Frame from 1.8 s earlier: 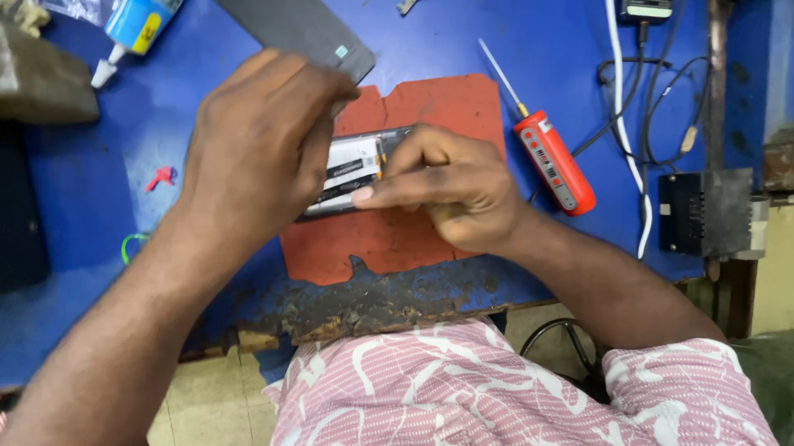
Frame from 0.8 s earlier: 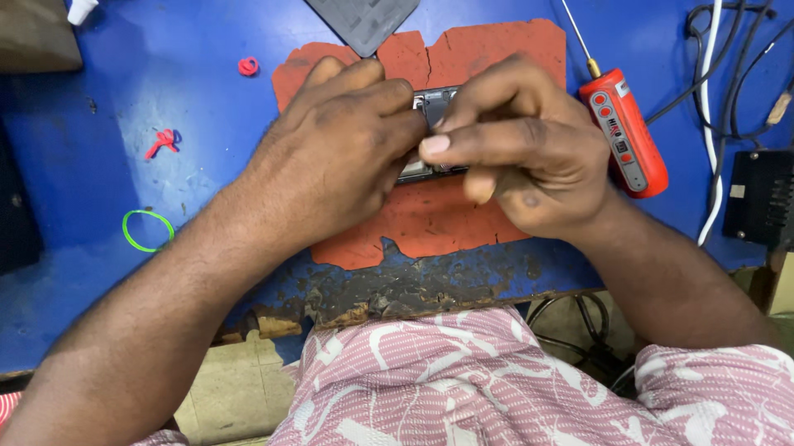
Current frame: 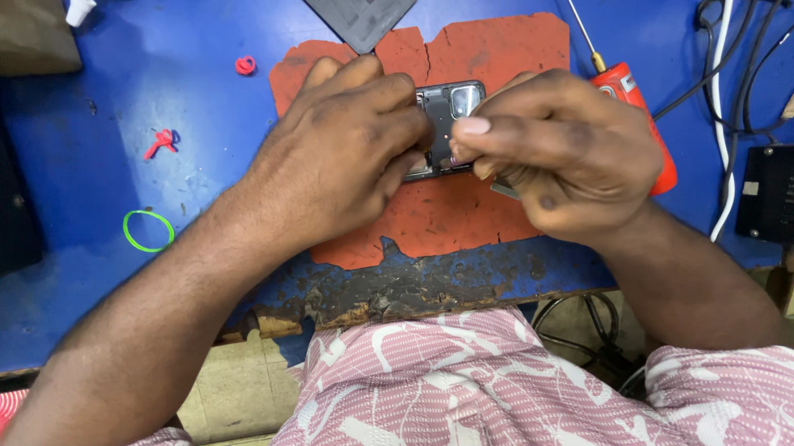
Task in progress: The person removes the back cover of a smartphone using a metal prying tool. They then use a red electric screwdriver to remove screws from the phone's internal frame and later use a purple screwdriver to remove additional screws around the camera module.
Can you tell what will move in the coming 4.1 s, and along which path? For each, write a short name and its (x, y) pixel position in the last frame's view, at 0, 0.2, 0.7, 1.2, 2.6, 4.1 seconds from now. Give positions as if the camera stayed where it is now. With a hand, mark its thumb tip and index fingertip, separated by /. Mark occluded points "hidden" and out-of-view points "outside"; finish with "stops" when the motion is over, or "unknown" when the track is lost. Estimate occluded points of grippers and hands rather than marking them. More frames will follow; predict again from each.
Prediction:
purple screwdriver: (464, 151) (489, 136) (470, 114) (445, 127) (448, 124) (462, 69)
left hand: (414, 163)/(420, 141) (426, 161)/(423, 137) (307, 6)/(311, 4) unknown
right hand: (485, 142)/(474, 126) (491, 120)/(508, 82) (463, 117)/(469, 70) (450, 122)/(432, 104) (447, 119)/(434, 86) (442, 72)/(431, 54)

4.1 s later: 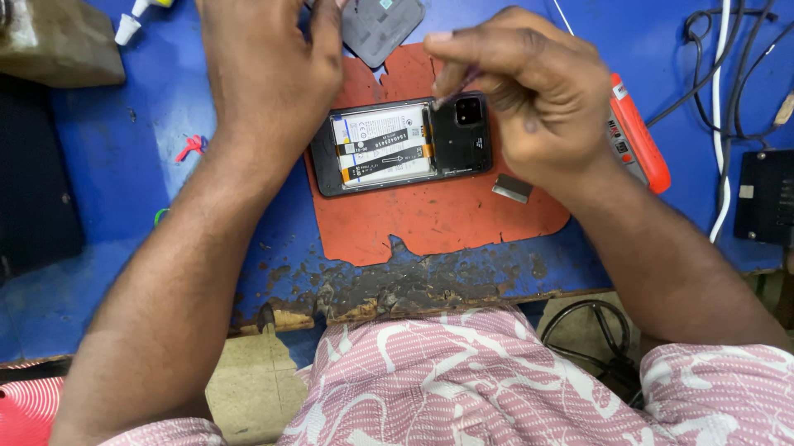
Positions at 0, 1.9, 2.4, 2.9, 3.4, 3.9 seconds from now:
opened black smartphone: (399, 145) (399, 145) (399, 145) (399, 145) (400, 143) (396, 162)
purple screwdriver: (464, 82) (496, 63) (480, 74) (462, 90) (465, 85) (454, 103)
right hand: (445, 85)/(434, 68) (484, 54)/(494, 10) (476, 55)/(469, 24) (464, 77)/(445, 58) (475, 62)/(458, 41) (452, 91)/(432, 65)

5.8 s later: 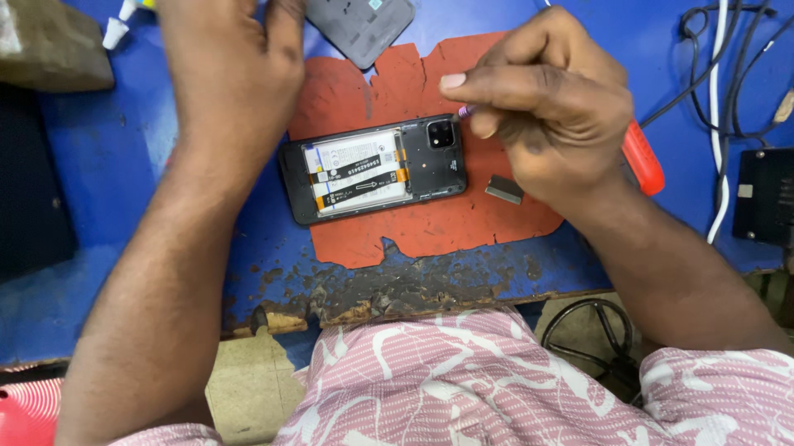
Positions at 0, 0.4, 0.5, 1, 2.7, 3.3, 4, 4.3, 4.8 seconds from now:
purple screwdriver: (468, 110) (467, 98) (468, 99) (467, 99) (461, 98) (477, 105) (493, 107) (489, 109) (486, 115)
left hand: outside/(264, 15) (40, 79)/outside (38, 84)/(2, 88) (313, 277)/(261, 203) (362, 31)/(362, 36) (426, 127)/(424, 116) (352, 52)/(362, 35) (320, 25)/(334, 12) (325, 23)/(330, 8)
right hand: (479, 95)/(459, 82) (492, 81)/(455, 76) (487, 77)/(453, 76) (457, 118)/(460, 72) (460, 78)/(438, 62) (465, 109)/(464, 66) (475, 102)/(483, 62) (469, 111)/(472, 64) (465, 116)/(468, 77)

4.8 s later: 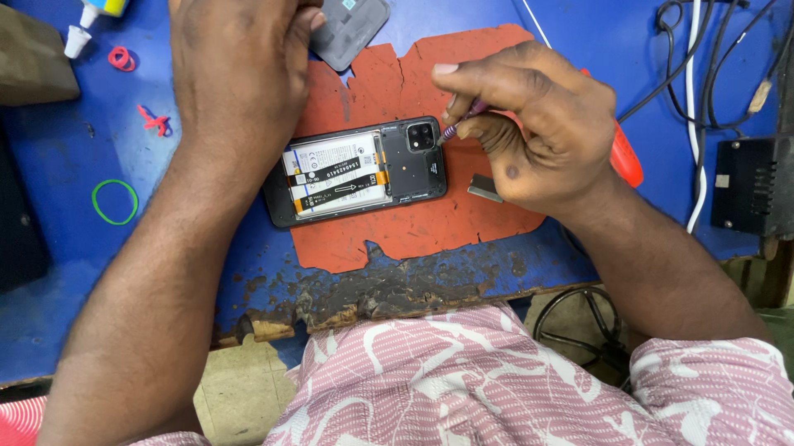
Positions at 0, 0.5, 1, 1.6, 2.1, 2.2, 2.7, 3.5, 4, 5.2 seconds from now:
opened black smartphone: (355, 171) (355, 171) (353, 166) (358, 156) stops
purple screwdriver: (465, 116) (444, 136) (454, 119) (457, 117) (476, 97) (470, 99) (462, 110) (451, 126) (484, 97) (476, 106)
left hand: (298, 27)/(302, 12) (318, 31)/(312, 12) (409, 205)/(408, 111) (415, 205)/(418, 98) stops
right hand: (445, 118)/(445, 78) (467, 130)/(430, 122) (466, 121)/(430, 96) (458, 94)/(438, 80) (450, 105)/(463, 49) (447, 107)/(460, 53) (463, 120)/(435, 112) (462, 122)/(434, 105) (471, 96)/(474, 60) (461, 97)/(468, 75)

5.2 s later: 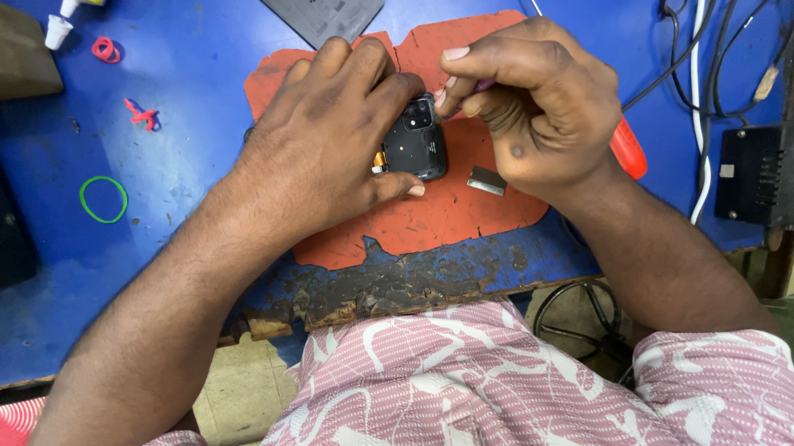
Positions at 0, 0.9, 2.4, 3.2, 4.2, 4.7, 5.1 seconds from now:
purple screwdriver: (469, 94) (454, 112) hidden (472, 105) (461, 134) (451, 155) (447, 148)
left hand: (411, 198)/(413, 87) (410, 198)/(414, 87) (410, 196)/(415, 88) (413, 197)/(412, 88) (287, 6)/(283, 3) (393, 146)/(379, 79) (396, 188)/(392, 90)
right hand: (454, 86)/(461, 62) (435, 120)/(441, 84) (472, 108)/(435, 110) (466, 85)/(467, 58) (452, 125)/(454, 96) (445, 138)/(437, 120) (450, 163)/(427, 162)

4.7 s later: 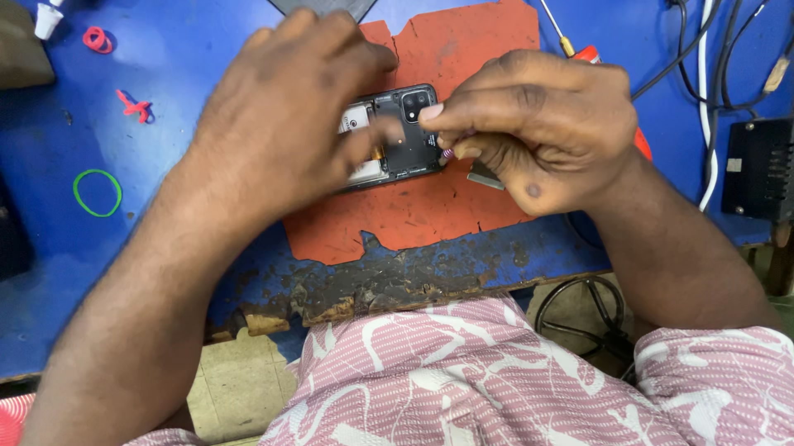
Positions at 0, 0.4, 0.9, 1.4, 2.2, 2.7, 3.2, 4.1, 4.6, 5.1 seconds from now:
opened black smartphone: (355, 141) (348, 139) (334, 127) (342, 129) (338, 129) (334, 131) stops
purple screwdriver: (453, 149) (448, 141) hidden hidden (435, 144) (431, 147) (429, 146) (441, 129) hidden hidden
left hand: (394, 140)/(380, 72) (397, 183)/(394, 83) (383, 170)/(380, 66) (378, 126)/(368, 63) (365, 86)/(368, 79) (372, 96)/(376, 88) (375, 102)/(385, 89) unknown
right hand: (447, 131)/(438, 112) (452, 157)/(429, 155) (455, 132)/(437, 136) (457, 158)/(431, 149) (472, 131)/(432, 124) (464, 130)/(426, 124) (446, 127)/(417, 122) (436, 117)/(429, 82) (424, 163)/(409, 135) (448, 141)/(407, 147)

